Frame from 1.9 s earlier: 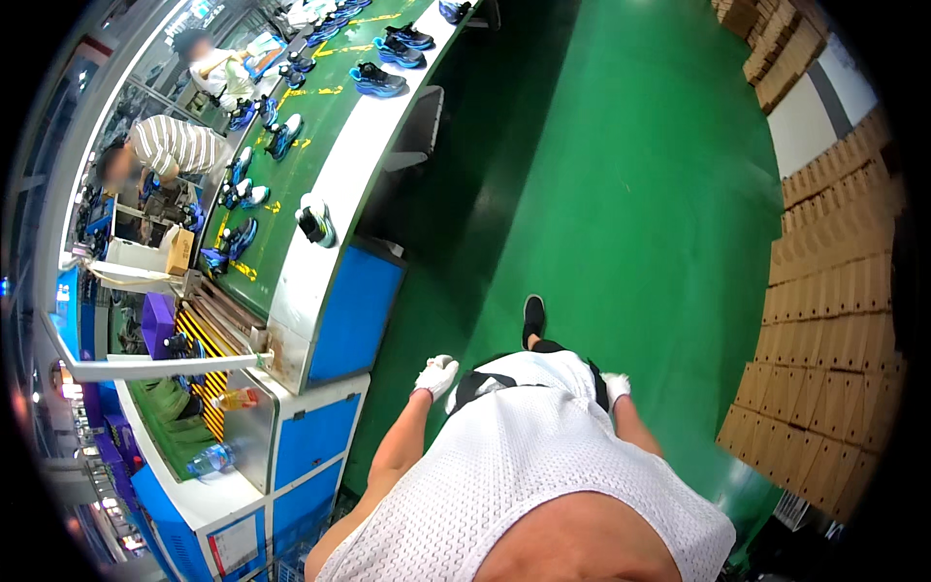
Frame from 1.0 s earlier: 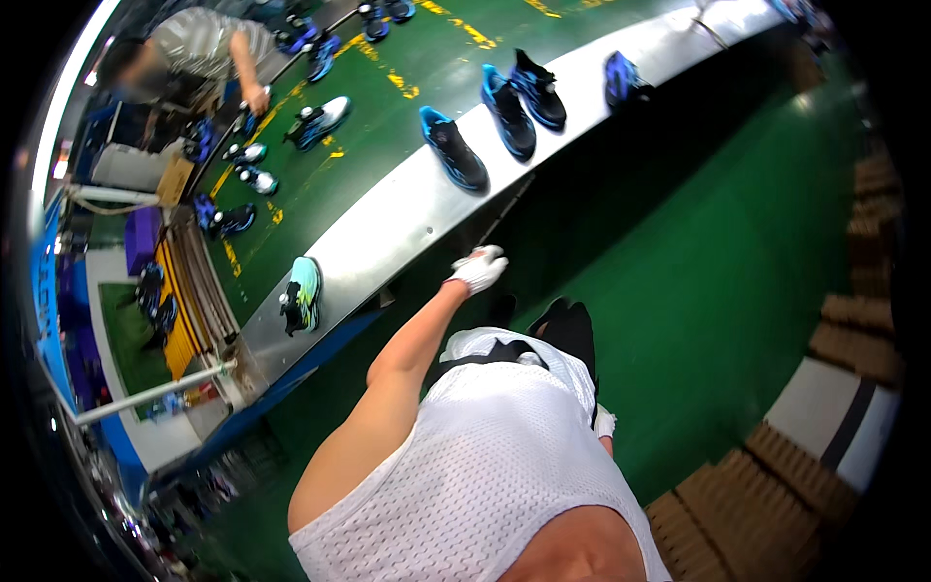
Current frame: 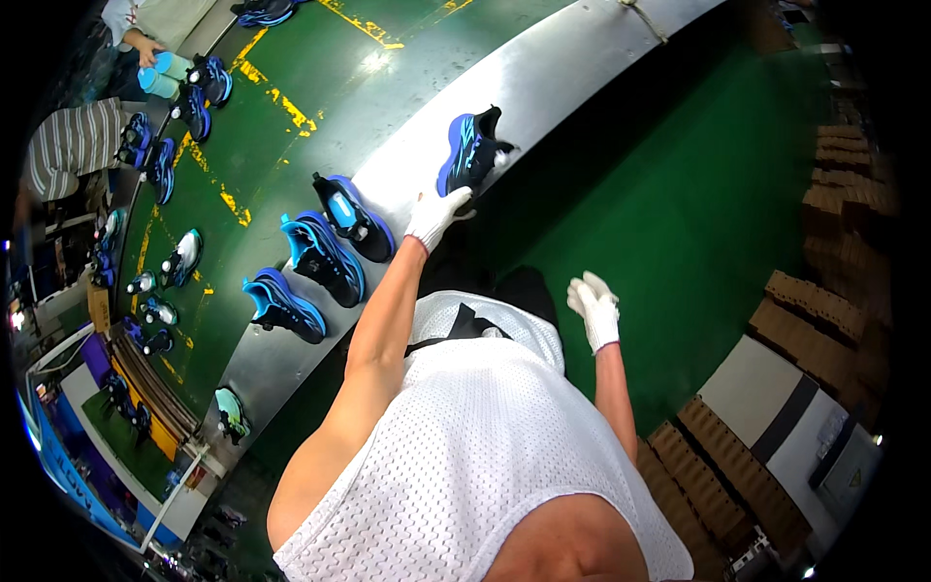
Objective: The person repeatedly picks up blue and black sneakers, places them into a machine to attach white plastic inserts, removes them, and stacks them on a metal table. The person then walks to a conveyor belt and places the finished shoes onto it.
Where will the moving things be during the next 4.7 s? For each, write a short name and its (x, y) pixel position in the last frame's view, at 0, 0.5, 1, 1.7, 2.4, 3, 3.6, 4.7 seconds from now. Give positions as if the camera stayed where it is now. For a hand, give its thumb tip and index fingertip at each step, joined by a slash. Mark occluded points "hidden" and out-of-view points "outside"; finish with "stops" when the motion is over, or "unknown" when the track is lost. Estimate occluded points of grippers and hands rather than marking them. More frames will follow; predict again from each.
black sneaker with purple-blue sole: (471, 153) (461, 194) (458, 177) (446, 164) (425, 170) (424, 171) (378, 189) (368, 193)
black sneaker with cyan collar: (285, 307) (285, 307) (285, 307) (285, 307) (285, 307) (285, 307) (285, 307) (309, 311)
left hand: (463, 191)/(452, 180) (457, 241)/(427, 203) (472, 228)/(438, 203) (366, 244)/(363, 243) (313, 275)/(308, 290) (344, 293)/(315, 284) (343, 259)/(326, 263) (317, 351)/(310, 339)
right hand: (580, 282)/(584, 272) (500, 233)/(489, 206) (502, 212)/(489, 201) (477, 165)/(474, 173) (453, 169)/(454, 173) (452, 164)/(453, 172) (399, 186)/(409, 185) (387, 182)/(394, 191)

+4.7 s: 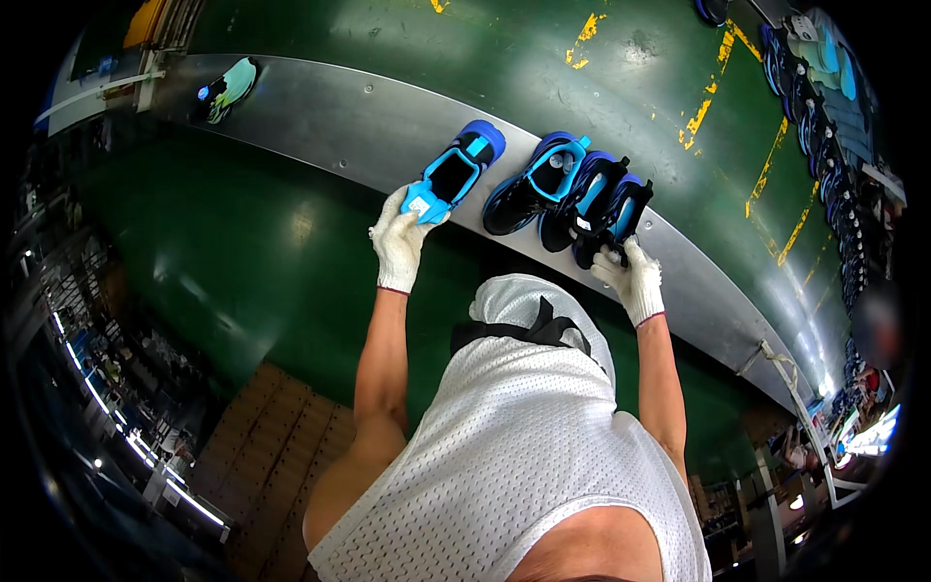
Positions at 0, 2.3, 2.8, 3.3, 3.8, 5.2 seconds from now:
black sneaker with purple-blue sole: (615, 221) (329, 97) (340, 78) (368, 107) (328, 98) (331, 101)
black sneaker with purple-blue sole: (582, 202) (264, 115) (275, 89) (307, 101) (269, 96) (283, 96)
black sneaker with cyan collar: (534, 185) (226, 210) (178, 117) (197, 90) (181, 94) (207, 77)
black sneaker with cyan collar: (452, 173) (208, 219) (165, 117) (183, 85) (169, 86) (192, 68)
left hand: (412, 212)/(415, 184) (217, 241)/(210, 236) (166, 135)/(163, 128) (186, 91)/(177, 80) (172, 114)/(172, 80) (195, 89)/(196, 80)
right hand: (627, 239)/(616, 243) (286, 126)/(287, 125) (281, 124)/(285, 113) (300, 111)/(319, 111) (254, 119)/(275, 88) (254, 121)/(271, 111)

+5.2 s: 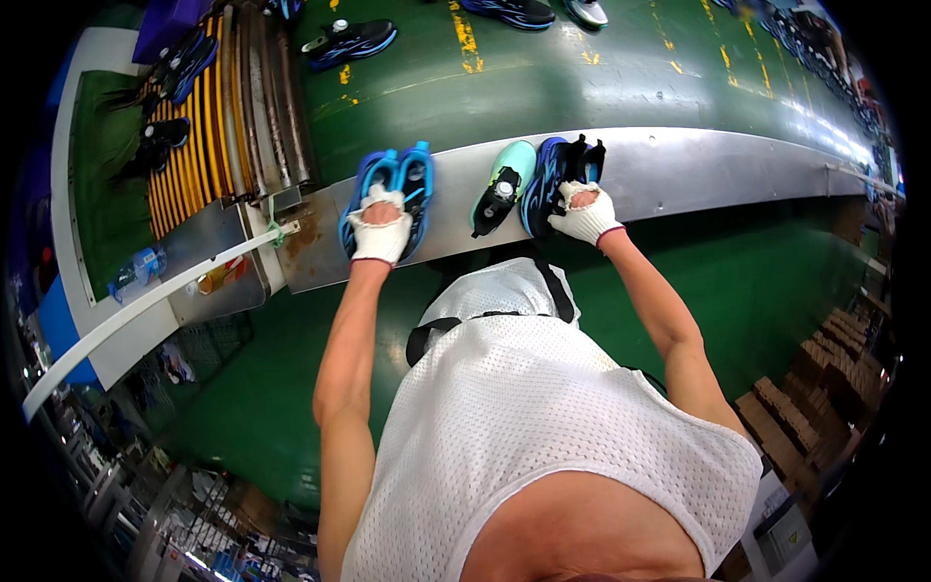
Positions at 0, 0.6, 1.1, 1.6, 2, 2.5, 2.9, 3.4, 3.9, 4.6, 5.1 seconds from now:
black sneaker with cyan collar: (412, 196) (426, 204) (373, 211) (366, 212) stops
black sneaker with cyan collar: (371, 192) (382, 201) (333, 215) (330, 216) (329, 229) stops
mint green and black sneaker: (503, 188) (503, 188) (503, 188) (503, 188) (495, 190) (357, 280) (323, 355) (367, 351) (367, 337) (457, 200) (453, 190)
left hand: (403, 216)/(395, 204) (407, 256)/(396, 242) (361, 243)/(339, 235) (353, 234)/(325, 218) (404, 278)/(373, 263) (368, 306)/(353, 273) (311, 351)/(314, 311) (378, 399)/(319, 329) (380, 379)/(331, 313) (405, 307)/(386, 301) (440, 368)/(434, 371)
right hand: (554, 218)/(567, 200) (556, 220)/(567, 202) (557, 216)/(566, 198) (554, 196)/(561, 160) (485, 202)/(486, 189) (392, 274)/(393, 257) (373, 377)/(354, 337) (387, 366)/(368, 323) (410, 339)/(386, 309) (467, 191)/(480, 209) (462, 176)/(469, 196)

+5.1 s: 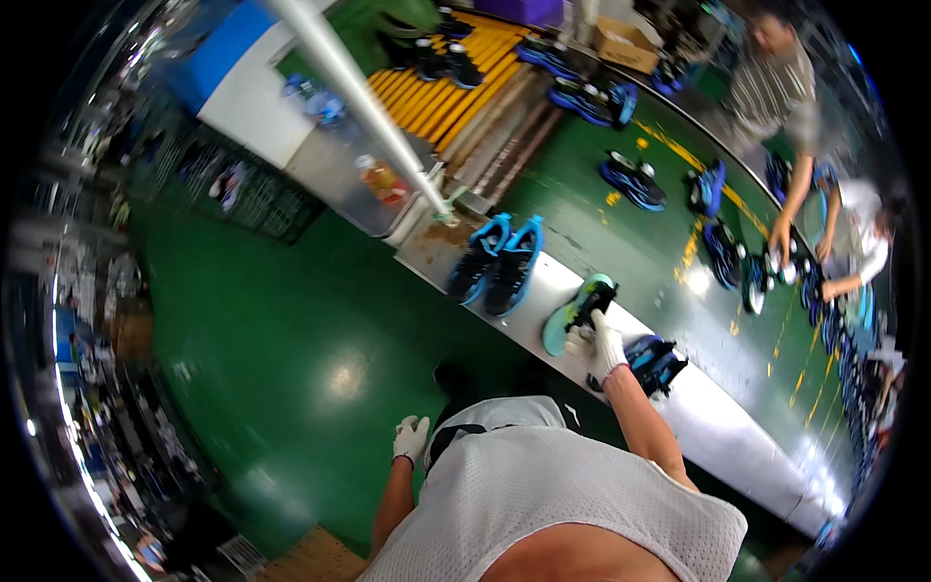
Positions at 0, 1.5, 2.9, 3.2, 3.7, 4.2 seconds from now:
left hand: (425, 419)/(413, 417) (242, 374)/(251, 381) (154, 249)/(158, 254) (133, 222)/(135, 225) (145, 225)/(147, 226) (133, 180)/(135, 183)
right hand: (594, 311)/(586, 327) (244, 254)/(245, 253) (183, 190)/(185, 189) (181, 196)/(185, 196) (147, 151)/(151, 149) (166, 157)/(168, 157)

